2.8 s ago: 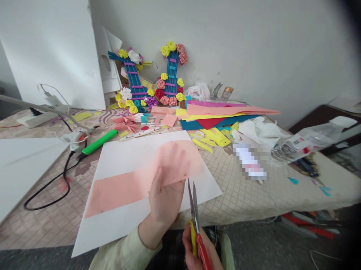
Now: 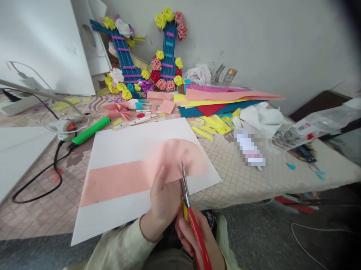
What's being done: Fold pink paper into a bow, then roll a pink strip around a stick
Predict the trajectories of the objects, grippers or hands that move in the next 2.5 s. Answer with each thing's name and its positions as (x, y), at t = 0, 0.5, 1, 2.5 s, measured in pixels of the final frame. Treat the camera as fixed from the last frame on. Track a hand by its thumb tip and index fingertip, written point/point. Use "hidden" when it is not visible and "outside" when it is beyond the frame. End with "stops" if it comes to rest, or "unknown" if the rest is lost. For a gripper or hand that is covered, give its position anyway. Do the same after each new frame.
left hand: (164, 163)/(178, 152) (165, 163)/(178, 154) (164, 163)/(177, 154) (168, 170)/(186, 160)

